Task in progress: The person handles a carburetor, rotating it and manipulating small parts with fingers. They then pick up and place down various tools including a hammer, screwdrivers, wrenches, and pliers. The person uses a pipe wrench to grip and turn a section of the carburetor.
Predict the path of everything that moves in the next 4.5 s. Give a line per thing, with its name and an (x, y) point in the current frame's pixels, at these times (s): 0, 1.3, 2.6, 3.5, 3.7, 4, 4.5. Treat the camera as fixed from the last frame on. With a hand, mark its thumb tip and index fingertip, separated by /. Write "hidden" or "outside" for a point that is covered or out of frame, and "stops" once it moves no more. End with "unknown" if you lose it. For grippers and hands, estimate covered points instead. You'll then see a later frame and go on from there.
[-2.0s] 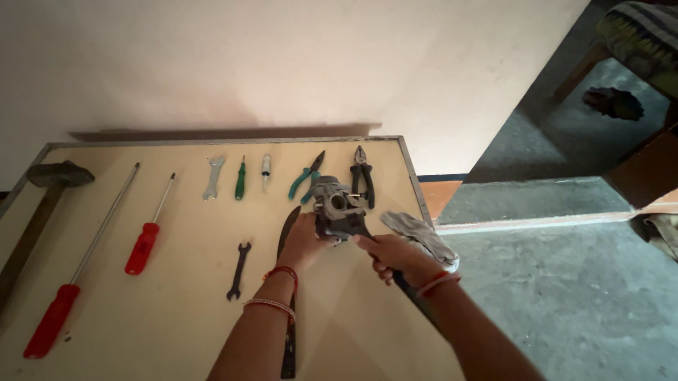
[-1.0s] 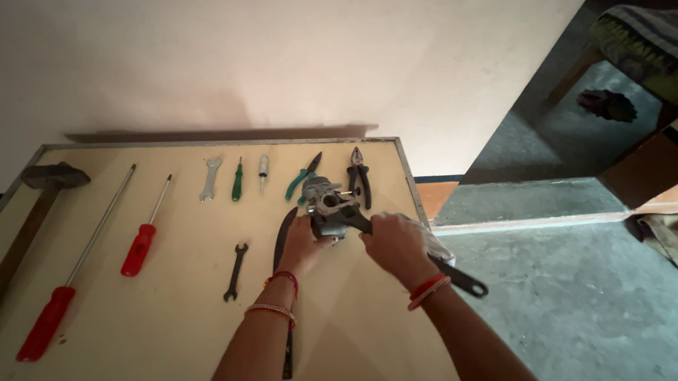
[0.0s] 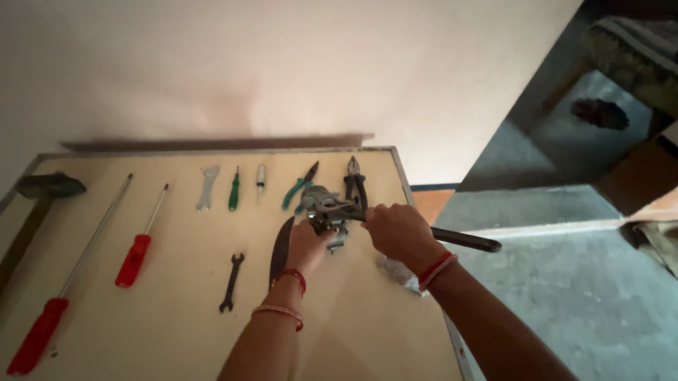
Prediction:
large black adjustable wrench: (405, 226) (361, 292) (360, 283) (329, 279) (307, 291) (293, 290) (259, 270)
left hand: (336, 230)/(320, 230) (323, 239)/(319, 241) (324, 209)/(320, 203) (334, 230)/(324, 242) (325, 237)/(318, 248) (321, 237)/(316, 254) (307, 242)/(287, 254)
right hand: (366, 227)/(380, 226) (336, 265)/(344, 267) (334, 258)/(344, 268) (322, 247)/(312, 248) (323, 260)/(312, 262) (323, 254)/(347, 225) (307, 238)/(332, 210)

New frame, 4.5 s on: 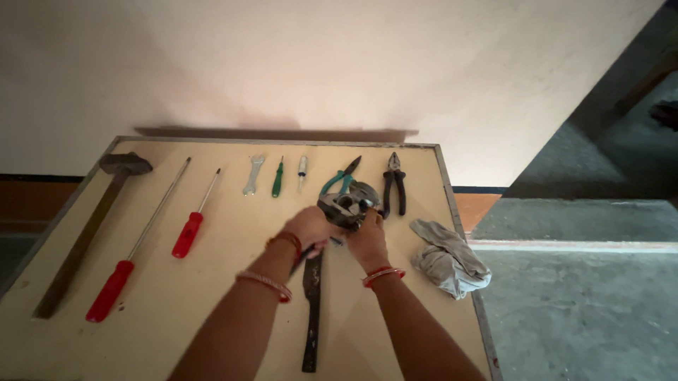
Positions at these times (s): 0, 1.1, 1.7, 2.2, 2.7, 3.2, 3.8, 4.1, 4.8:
metal carburetor: (357, 205) (357, 207) (363, 199) (371, 203) (373, 202) (375, 204) (370, 202) (364, 207) (357, 200)
large black adjustable wrench: (297, 256) (262, 242) (282, 238) (316, 255) (329, 259) (335, 267) (332, 265) (322, 264) (302, 269)
left hand: (344, 234)/(324, 243) (311, 229)/(303, 226) (331, 217)/(317, 209) (359, 215)/(347, 211) (361, 221)/(350, 219) (361, 222)/(348, 224) (359, 221)/(349, 233) (351, 219)/(340, 230) (305, 225)/(307, 236)
right hand: (343, 229)/(370, 204) (341, 238)/(379, 211) (344, 226)/(379, 202) (358, 232)/(383, 211) (363, 231)/(387, 205) (379, 218)/(392, 226) (364, 215)/(366, 186) (366, 214)/(360, 188) (366, 212)/(353, 187)

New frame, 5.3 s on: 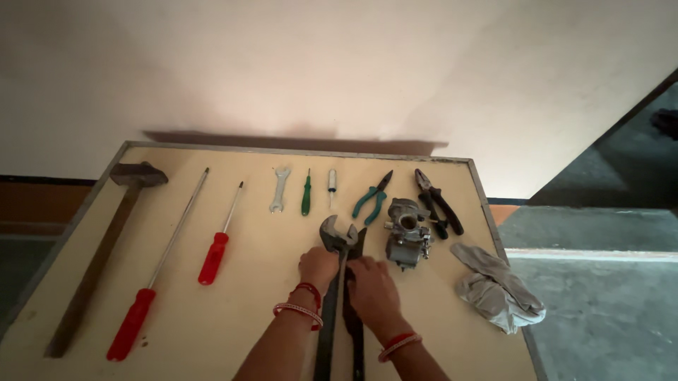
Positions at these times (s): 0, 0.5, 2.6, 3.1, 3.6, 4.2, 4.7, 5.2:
large black adjustable wrench: (329, 298) (321, 308) (314, 263) (314, 263) (314, 263) (317, 287) (322, 309) (320, 309)
long dark curved knife: (354, 305) (350, 310) (350, 263) (350, 263) (350, 263) (353, 283) (352, 297) (350, 301)
left hand: (336, 252)/(328, 258) (320, 259)/(311, 266) (284, 255)/(282, 250) (281, 256)/(276, 246) (284, 255)/(278, 243) (321, 283)/(318, 255) (329, 302)/(324, 263) (325, 300)/(321, 263)
right hand: (353, 285)/(349, 265) (350, 295)/(355, 267) (332, 290)/(349, 269) unknown

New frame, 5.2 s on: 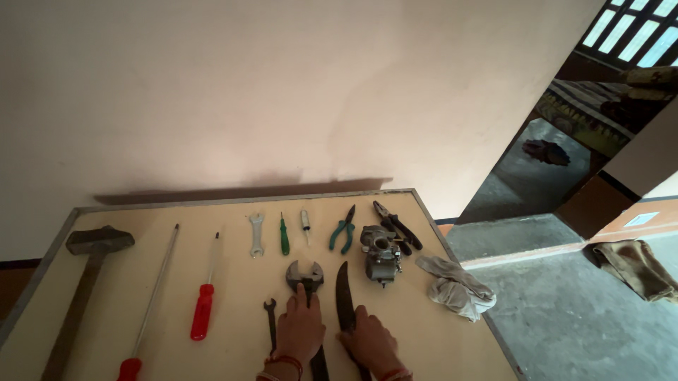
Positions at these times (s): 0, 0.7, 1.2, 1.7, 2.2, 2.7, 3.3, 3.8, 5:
metal carburetor: (380, 255) (378, 257) (381, 261) (388, 275) (385, 279) (385, 279) (385, 279) (385, 279) (396, 294)
large black adjustable wrench: (315, 342) (295, 331) stops
teal-handled needle-nose pliers: (344, 228) (344, 228) (344, 228) (344, 228) (348, 232) (340, 230) (346, 225) (349, 222) (364, 222)
long dark curved knife: (347, 322) (357, 301) stops
left hand: (322, 328)/(311, 295) (380, 284)/(358, 262) (385, 276)/(364, 268) (391, 263)/(371, 280) (373, 246)/(359, 249) (350, 244)/(333, 239) (363, 238)/(336, 229) (367, 235)/(339, 227) (397, 268)/(379, 273)
right hand: (340, 337)/(359, 320) (384, 284)/(398, 262) (395, 277)/(400, 272) (407, 268)/(409, 269) (418, 247)/(417, 244) (400, 252)/(399, 235) (384, 244)/(395, 231) (389, 238)/(395, 227) (409, 270)/(401, 267)

